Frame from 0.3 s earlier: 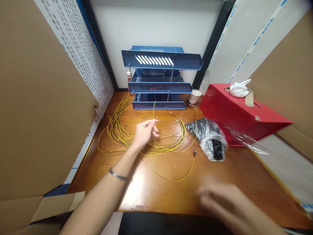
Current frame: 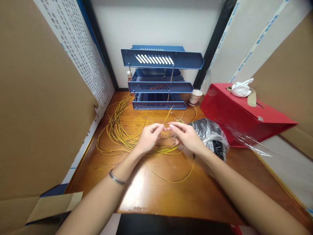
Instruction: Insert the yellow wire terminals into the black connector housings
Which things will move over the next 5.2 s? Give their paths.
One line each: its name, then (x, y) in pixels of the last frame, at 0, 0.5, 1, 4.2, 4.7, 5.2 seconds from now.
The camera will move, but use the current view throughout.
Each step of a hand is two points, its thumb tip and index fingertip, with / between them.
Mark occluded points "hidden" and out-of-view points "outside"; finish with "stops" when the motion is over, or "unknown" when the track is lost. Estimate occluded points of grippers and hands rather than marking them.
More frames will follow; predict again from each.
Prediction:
single yellow wire: (165, 121) (162, 163) (172, 178) (171, 174) (171, 175) (172, 179)
small black connector housing: hidden hidden hidden hidden (147, 184) (183, 123)
left hand: (166, 126)/(166, 132) (168, 128)/(167, 130) (169, 130)/(170, 132) (171, 130)/(168, 130) (171, 132)/(169, 133) (177, 136)/(173, 136)
right hand: (168, 126)/(166, 126) (168, 134)/(166, 141) (162, 141)/(163, 149) unknown

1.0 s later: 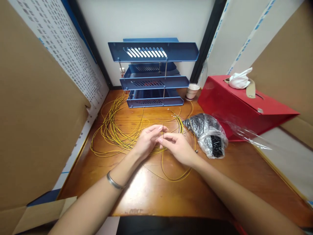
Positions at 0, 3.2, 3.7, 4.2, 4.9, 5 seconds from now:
small black connector housing: hidden hidden (136, 190) (179, 120) (173, 134) (174, 134)
left hand: (164, 127)/(165, 129) (167, 127)/(164, 128) (166, 129)/(165, 130) (173, 133)/(169, 133) (173, 139)/(172, 142) (173, 140)/(172, 143)

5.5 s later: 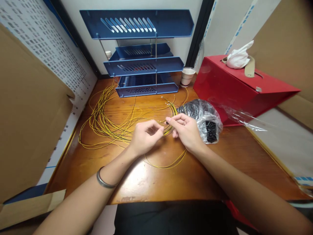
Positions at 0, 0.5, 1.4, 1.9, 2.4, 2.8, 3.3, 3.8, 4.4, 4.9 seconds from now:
left hand: (165, 129)/(162, 134) (164, 129)/(160, 135) (164, 129)/(160, 135) (164, 126)/(163, 130) (165, 125)/(165, 126) (168, 126)/(164, 127) (166, 126)/(163, 125) (163, 125)/(161, 128) stops
right hand: (164, 119)/(171, 122) (161, 121)/(168, 123) (159, 122)/(164, 125) (162, 124)/(163, 122) (161, 123)/(165, 122) (162, 123)/(164, 120) (163, 120)/(164, 119) (163, 122)/(164, 120) stops

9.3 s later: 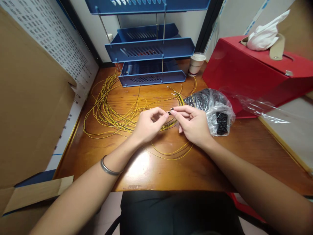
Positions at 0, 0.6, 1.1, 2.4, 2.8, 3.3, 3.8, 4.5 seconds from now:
single yellow wire: (167, 155) (167, 152) (167, 151) (162, 149) (164, 150) (167, 147) (170, 142) (162, 107)
small black connector housing: (171, 112) (170, 112) (171, 111) (173, 116) (167, 120) (168, 118) stops
left hand: (170, 115)/(167, 121) (171, 115)/(168, 122) (171, 114)/(168, 121) (172, 116)/(170, 119) (166, 108)/(166, 115) (149, 94)/(160, 105) (161, 99)/(163, 110) (172, 111)/(168, 119)
right hand: (169, 111)/(171, 113) (170, 111)/(171, 112) (169, 111)/(172, 112) (171, 117)/(171, 116) (167, 122)/(166, 124) (168, 121)/(167, 123) (166, 122)/(165, 124) (168, 118)/(164, 119)

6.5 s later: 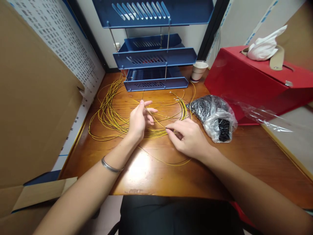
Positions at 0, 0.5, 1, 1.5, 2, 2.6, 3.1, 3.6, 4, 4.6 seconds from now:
single yellow wire: (160, 124) (163, 122) (170, 119) (160, 119) (164, 120) (162, 116) (165, 118) (162, 114) (153, 116) (150, 115)
small black connector housing: (166, 129) (167, 125) (168, 124) (168, 124) (168, 122) (169, 120) (170, 119) (171, 118) hidden hidden
left hand: (144, 99)/(153, 102) (165, 104)/(156, 124) (176, 118)/(165, 135) (142, 95)/(145, 115) (162, 105)/(158, 124) (159, 102)/(156, 120) (167, 111)/(163, 124) (153, 98)/(153, 114) (170, 115)/(165, 129) (173, 114)/(167, 124)
right hand: (168, 130)/(166, 132) (169, 127)/(167, 127) (171, 126)/(168, 129) (170, 126)/(167, 126) (169, 125)/(167, 125) (171, 122)/(168, 122) (172, 122)/(169, 122) (173, 120)/(171, 120) (170, 124)/(168, 123) (172, 123)/(171, 122)

